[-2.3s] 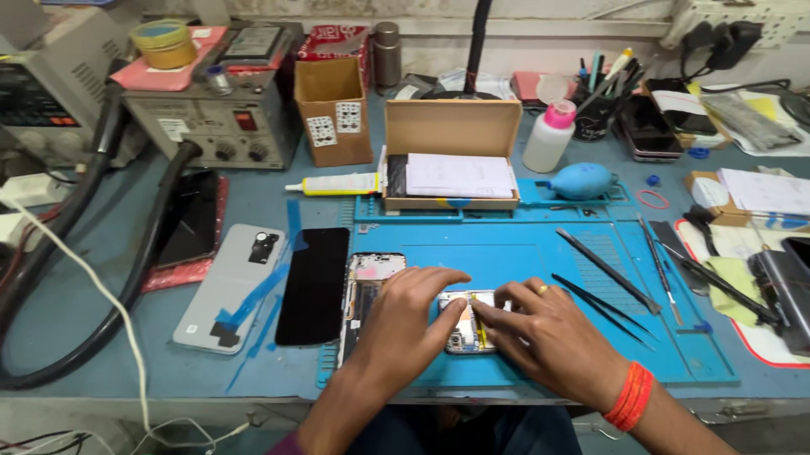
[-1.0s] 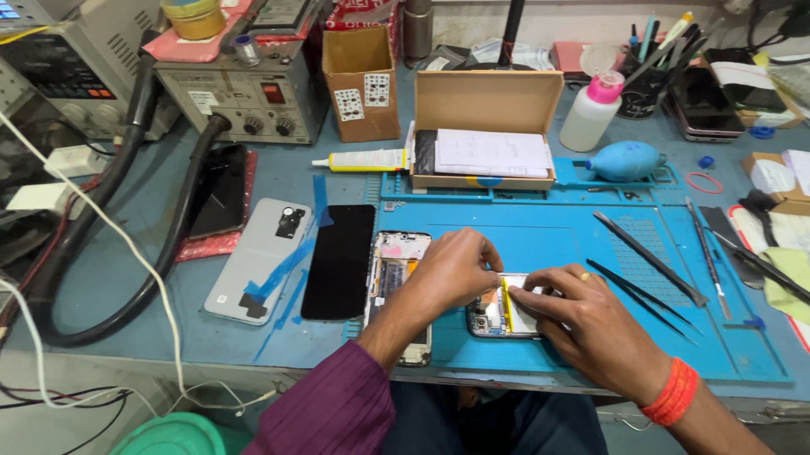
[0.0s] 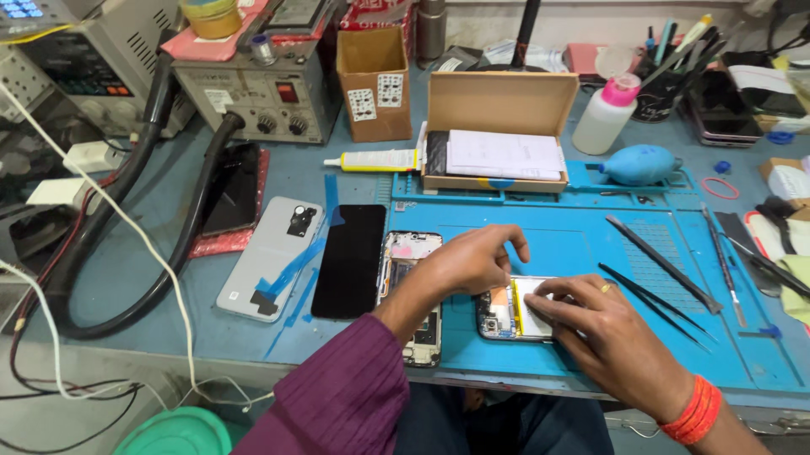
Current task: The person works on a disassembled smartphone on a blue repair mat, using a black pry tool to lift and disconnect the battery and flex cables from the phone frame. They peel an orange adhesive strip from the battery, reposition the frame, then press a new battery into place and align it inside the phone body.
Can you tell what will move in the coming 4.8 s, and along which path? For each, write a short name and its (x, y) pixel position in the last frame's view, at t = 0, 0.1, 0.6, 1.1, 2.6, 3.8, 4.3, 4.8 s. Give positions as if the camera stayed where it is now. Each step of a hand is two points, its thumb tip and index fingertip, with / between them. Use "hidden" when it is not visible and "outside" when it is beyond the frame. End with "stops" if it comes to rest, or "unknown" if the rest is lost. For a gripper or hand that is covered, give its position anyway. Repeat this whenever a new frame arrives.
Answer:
left hand: (502, 282)/(518, 261) (502, 280)/(518, 258) (496, 286)/(517, 260) (501, 288)/(511, 261) (496, 362)/(502, 260) (496, 359)/(497, 265) stops
right hand: (557, 331)/(528, 296) (558, 333)/(533, 301) (594, 325)/(573, 294) (592, 321)/(578, 287) stops

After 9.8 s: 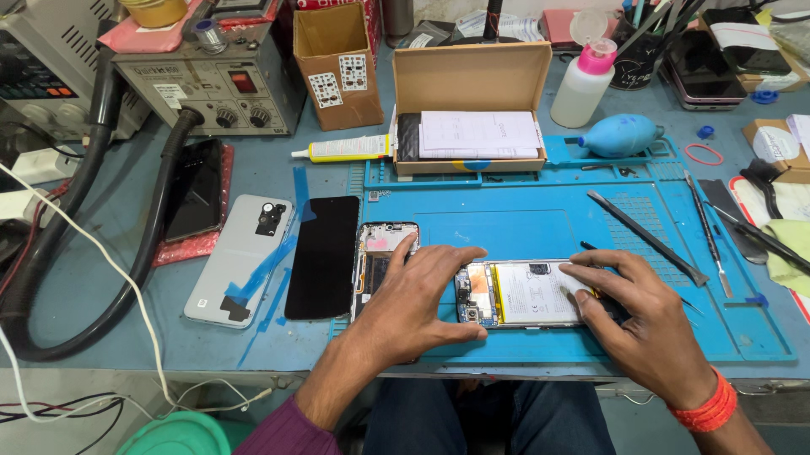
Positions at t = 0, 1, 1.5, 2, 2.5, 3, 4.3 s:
right hand: (580, 298)/(567, 266) (580, 298)/(567, 266) (589, 284)/(582, 263) (578, 287)/(579, 261) (574, 288)/(575, 263) (570, 293)/(573, 266) (563, 336)/(576, 262)

